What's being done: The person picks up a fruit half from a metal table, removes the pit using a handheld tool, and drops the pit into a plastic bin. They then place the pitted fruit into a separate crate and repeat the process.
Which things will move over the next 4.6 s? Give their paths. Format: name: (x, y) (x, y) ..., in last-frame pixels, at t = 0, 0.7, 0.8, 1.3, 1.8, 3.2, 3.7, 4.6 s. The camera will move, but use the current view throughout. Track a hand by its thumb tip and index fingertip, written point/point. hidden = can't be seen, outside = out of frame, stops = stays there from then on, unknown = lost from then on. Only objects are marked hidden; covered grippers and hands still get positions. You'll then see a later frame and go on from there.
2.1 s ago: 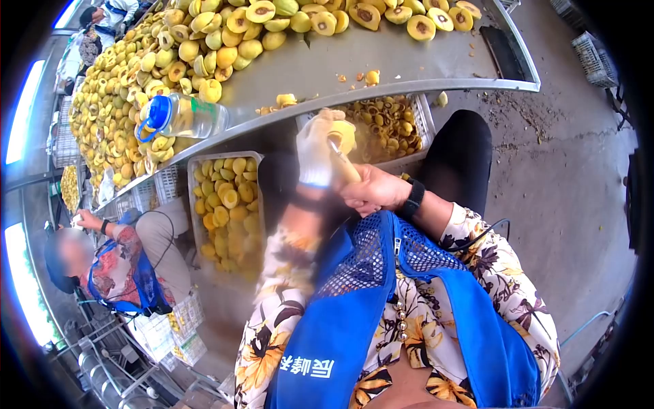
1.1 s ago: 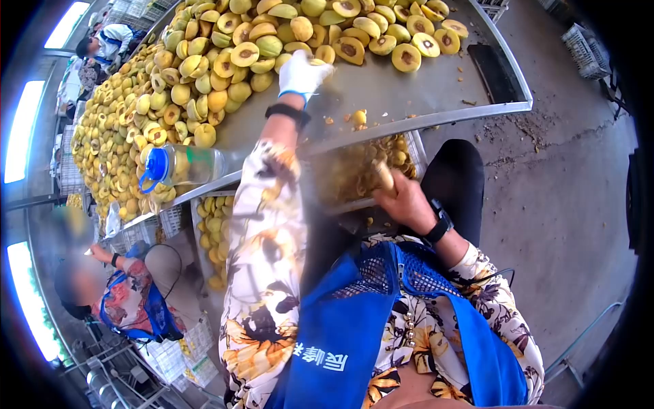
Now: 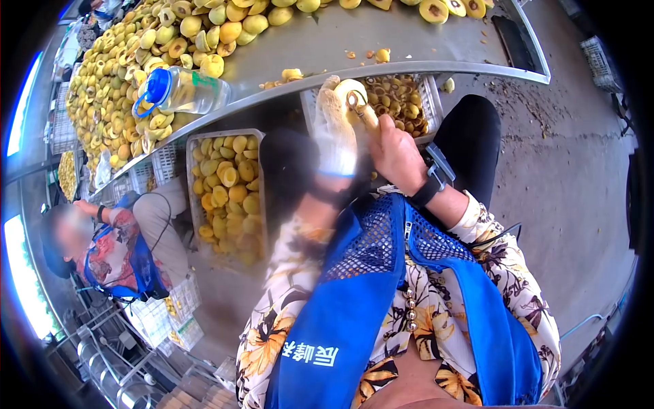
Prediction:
wooden-handled pitting tool: (367, 116) (359, 142) (357, 146) (353, 147) (353, 149) (354, 160) (350, 166) (340, 129)
yellow peach half: (350, 98) (351, 119) (351, 122) (348, 122) (350, 123) (350, 131) (351, 125) (333, 130)
left hand: (328, 95)/(340, 81) (336, 92)/(349, 98) (337, 89)/(352, 102) (327, 96)/(344, 102) (331, 98)/(348, 105) (333, 106)/(347, 113) (328, 107)/(351, 110) (318, 121)/(330, 117)
right hand: (373, 141)/(382, 131) (357, 162)/(358, 156) (356, 165)/(356, 161) (351, 176)/(350, 172) (351, 180)/(348, 174) (353, 186)/(350, 183) (345, 202)/(339, 191) (344, 146)/(350, 138)

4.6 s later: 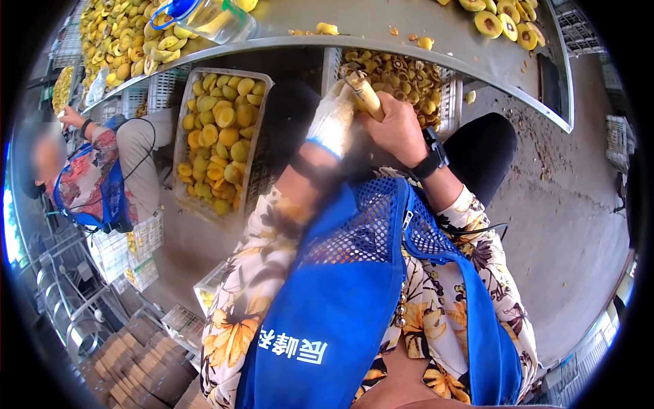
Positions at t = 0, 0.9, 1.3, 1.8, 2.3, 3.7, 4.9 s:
wooden-handled pitting tool: (366, 95) (361, 102) (417, 106) (516, 124) (490, 63) (399, 98) (386, 96)
yellow peach half: (357, 94) (225, 122) hidden hidden hidden hidden hidden
yellow peach half: (487, 24) (487, 24) (487, 24) (497, 22) (461, 48) (388, 76) (383, 73)
left hand: (346, 80)/(358, 81) (201, 110)/(223, 99) (269, 36)/(263, 27) (509, 41)/(501, 29) (467, 49)/(457, 15) (398, 28)/(411, 62) (386, 47)/(394, 59)
right hand: (365, 114)/(373, 108) (359, 121)/(370, 101) (408, 124)/(420, 115) (507, 129)/(511, 119) (471, 57)/(464, 49) (402, 124)/(408, 115) (379, 102)/(378, 103)

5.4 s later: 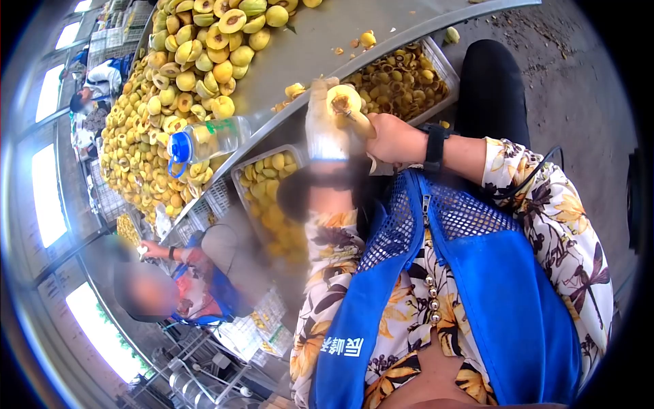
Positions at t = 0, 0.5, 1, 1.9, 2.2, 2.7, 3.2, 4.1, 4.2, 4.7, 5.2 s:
wooden-handled pitting tool: (358, 119) (358, 128) (360, 131) (384, 138) (375, 117) (417, 30) (346, 84) (359, 131) (348, 130) (367, 111) (404, 97)
yellow peach half: (343, 101) (347, 108) (349, 111) (244, 219) hidden hidden hidden hidden hidden hidden hidden
yellow peach half: outside outside outside outside outside (332, 6) (351, 106) (344, 109) (339, 107) hidden hidden
yellow-green peach half: (277, 16) (277, 16) (277, 16) (277, 16) (277, 16) (277, 16) (277, 16) (277, 16) (277, 16) (277, 16) (287, 40)
left hand: (314, 86)/(337, 85) (324, 90)/(334, 89) (328, 93)/(340, 92) (232, 206)/(229, 202) (269, 57)/(248, 51) (334, 11)/outside (325, 96)/(339, 86) (311, 97)/(336, 94) (303, 97)/(331, 92) (244, 158)/(236, 157) (295, 24)/(292, 24)
right hand: (368, 140)/(365, 137) (364, 150)/(366, 140) (371, 158)/(368, 156) (386, 156)/(388, 139) (384, 133)/(386, 120) (406, 44)/(403, 45) (351, 99)/(350, 87) (366, 157)/(365, 158) (360, 155)/(359, 162) (366, 134)/(379, 114) (399, 114)/(409, 91)

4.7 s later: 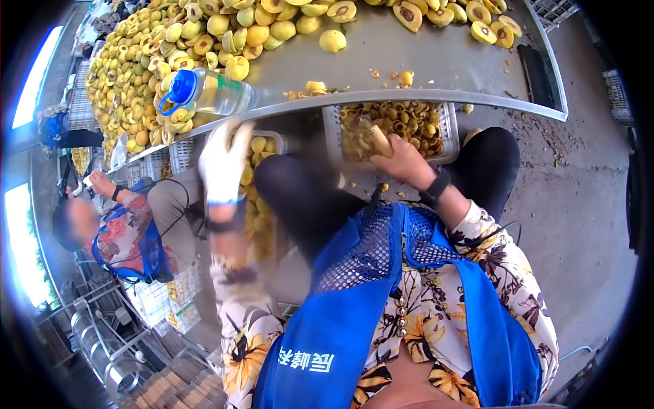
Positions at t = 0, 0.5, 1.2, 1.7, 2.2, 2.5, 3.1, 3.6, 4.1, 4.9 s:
wooden-handled pitting tool: (379, 140) (417, 144) (364, 135) (363, 137) (365, 150) (353, 148) (371, 145) (420, 91) (360, 122) (368, 140)
yellow-green peach half: (332, 41) (347, 43) (352, 113) (353, 117) (355, 127) (338, 116) hidden hidden hidden hidden
yellow peach half: outside outside outside outside outside outside outside (337, 33) (361, 110) (350, 126)
left hand: (248, 129)/(239, 123) (359, 32)/(354, 30) (329, 93)/(346, 95) (336, 88)/(354, 95) (347, 96)/(362, 106) (311, 89)/(340, 97) (278, 30)/(260, 22) (342, 47)/(347, 27) (343, 119)/(347, 104) (326, 110)/(341, 105)
right hand: (370, 159)/(387, 147) (407, 156)/(423, 141) (368, 155)/(378, 147) (368, 161)/(377, 152) (365, 175)/(362, 171) (356, 178)/(349, 175) (368, 162)/(379, 156) (403, 102)/(400, 94) (345, 134)/(350, 130) (369, 158)/(381, 151)

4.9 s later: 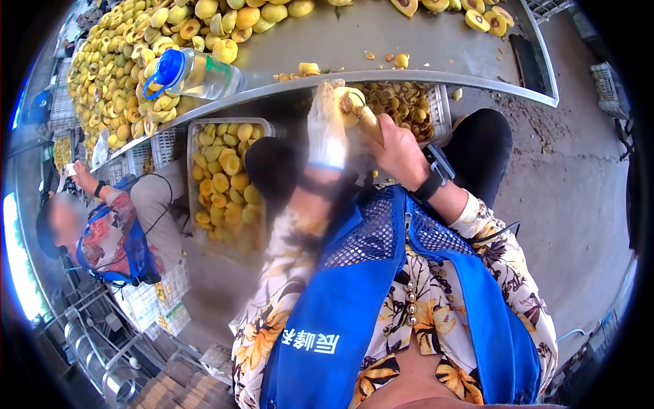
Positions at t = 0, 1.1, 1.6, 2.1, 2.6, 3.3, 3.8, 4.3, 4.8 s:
wooden-handled pitting tool: (368, 120) (360, 143) (372, 132) (412, 112) (390, 80) (369, 118) (365, 116) (368, 122) (360, 129)
yellow peach half: (348, 105) (357, 120) hidden hidden hidden hidden hidden hidden hidden
yellow peach half: outside outside outside outside (362, 73) (358, 98) (359, 98) (357, 101) (356, 106)
left hand: (325, 88)/(339, 84) (346, 91)/(360, 96) (235, 98)/(225, 96) (359, 1)/outside (348, 70)/(349, 56) (341, 80)/(355, 81) (344, 75)/(357, 82) (342, 72)/(360, 78) (344, 85)/(353, 86)
right hand: (369, 138)/(380, 131) (356, 167)/(355, 167) (372, 148)/(371, 143) (402, 127)/(401, 119) (373, 87)/(369, 81) (371, 140)/(378, 129) (371, 141)/(374, 131) (372, 144)/(371, 142) (357, 149)/(354, 142)

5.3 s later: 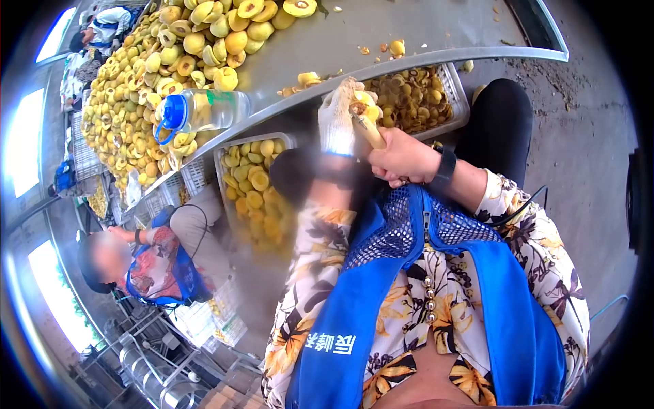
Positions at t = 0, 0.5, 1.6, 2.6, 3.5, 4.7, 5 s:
wooden-handled pitting tool: (370, 130) (364, 139) (387, 29) (370, 73) (364, 100) (367, 108) (368, 108)
yellow peach half: (365, 106) (302, 123) hidden hidden hidden hidden hidden
yellow-green peach half: (299, 6) (299, 6) (354, 45) (342, 80) (343, 83) stops
left hand: (346, 86)/(356, 88) (278, 110)/(296, 108) (351, 31)/(344, 24) (289, 72)/(340, 62) (290, 86)/(327, 68) (306, 85)/(333, 73) (302, 86)/(330, 71)
right hand: (375, 160)/(368, 152) (365, 170)/(358, 165) (376, 43)/(382, 31) (397, 88)/(366, 59) (377, 122)/(384, 112) (365, 124)/(370, 112) (376, 128)/(384, 116)

